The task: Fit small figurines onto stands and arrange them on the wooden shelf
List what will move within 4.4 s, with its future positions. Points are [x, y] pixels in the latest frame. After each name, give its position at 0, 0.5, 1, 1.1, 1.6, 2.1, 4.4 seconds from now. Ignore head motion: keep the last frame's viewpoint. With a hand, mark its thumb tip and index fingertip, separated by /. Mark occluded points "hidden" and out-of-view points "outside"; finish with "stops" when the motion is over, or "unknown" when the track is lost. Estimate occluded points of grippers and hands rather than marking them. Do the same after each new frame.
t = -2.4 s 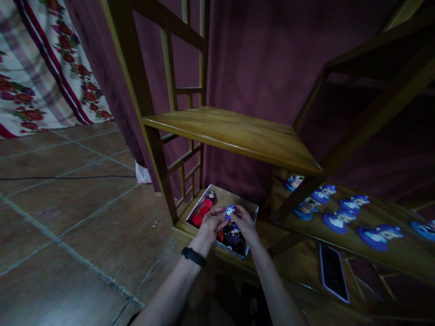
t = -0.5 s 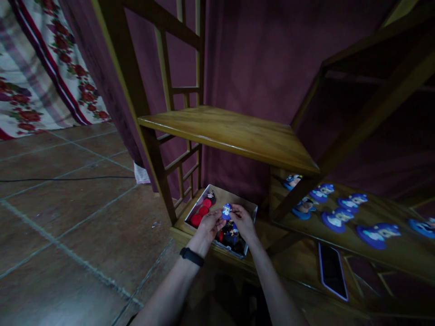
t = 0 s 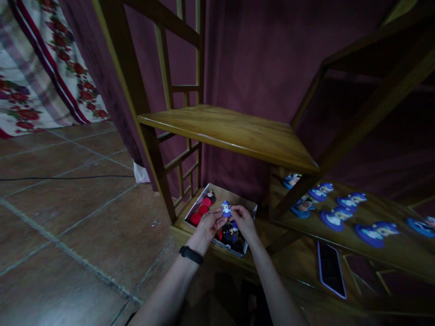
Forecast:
purple and white figurine on round stand: [226, 209] [226, 210] [229, 210] [229, 211] [231, 211] [234, 210] [384, 201]
right hand: [231, 211]/[230, 210] [231, 212]/[230, 213] [232, 212]/[232, 206] [232, 212]/[232, 205] [232, 212]/[231, 206] [234, 210]/[234, 204] [384, 205]/[382, 194]

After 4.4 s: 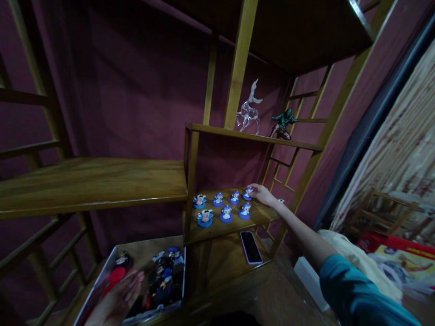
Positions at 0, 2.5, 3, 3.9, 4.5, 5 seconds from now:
right hand: [249, 195]/[247, 189] [236, 199]/[229, 195] [249, 196]/[243, 193] [226, 197]/[219, 192] [219, 200]/[212, 198] [233, 197]/[227, 194]

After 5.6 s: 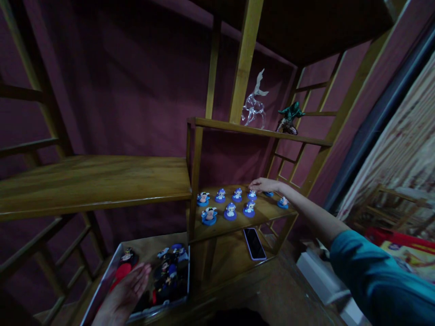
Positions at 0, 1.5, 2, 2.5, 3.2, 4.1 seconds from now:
purple and white figurine: hidden hidden [171, 255] [171, 255] [174, 257] [181, 250]
right hand: [250, 190]/[248, 192] [267, 183]/[262, 180] [182, 313]/[175, 315] [129, 309]/[130, 304] [172, 260]/[175, 254] [178, 255]/[178, 249]

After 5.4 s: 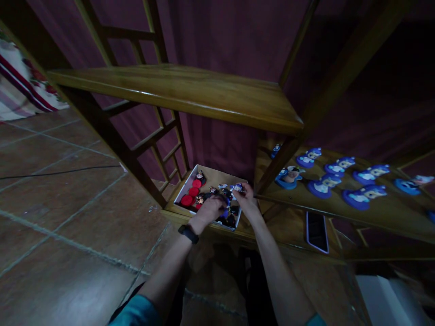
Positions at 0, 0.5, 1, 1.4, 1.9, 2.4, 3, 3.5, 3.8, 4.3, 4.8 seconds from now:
purple and white figurine: [239, 188] [241, 186] [243, 185] [238, 187] [234, 188] [233, 189] [233, 188] [231, 189] [232, 189] [228, 190] [227, 191]
round purple stand: hidden hidden [226, 200] [221, 195] [221, 192] [223, 193] [224, 193] [224, 194] stops
left hand: [223, 214]/[227, 211] [222, 215]/[224, 211] [219, 206]/[221, 202] [219, 198]/[218, 192] [222, 195]/[220, 192] [223, 195]/[222, 191] [223, 195]/[222, 193] stops
right hand: [235, 191]/[235, 184] [237, 189]/[238, 183] [240, 187]/[241, 181] [234, 189]/[237, 184] [230, 190]/[232, 184] [230, 191]/[231, 186] [229, 191]/[231, 185] [228, 192]/[229, 186] [228, 191]/[230, 187] [227, 194]/[227, 187] [227, 195]/[226, 187]

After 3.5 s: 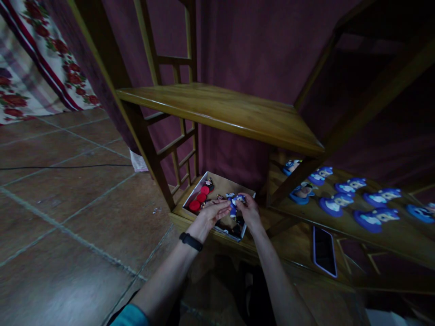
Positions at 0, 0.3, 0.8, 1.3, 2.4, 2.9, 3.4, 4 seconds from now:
purple and white figurine: [240, 198] [240, 198] [237, 199] [236, 199] [230, 199] [231, 200] [231, 199] [232, 203]
round purple stand: [233, 203] [232, 203] [231, 205] [231, 204] [228, 206] [229, 207] [224, 198] [225, 203]
right hand: [237, 201]/[238, 195] [238, 200]/[239, 196] [236, 203]/[236, 196] [236, 204]/[235, 196] [232, 202]/[231, 195] [234, 202]/[232, 196] [231, 202]/[230, 196] [231, 205]/[229, 200]

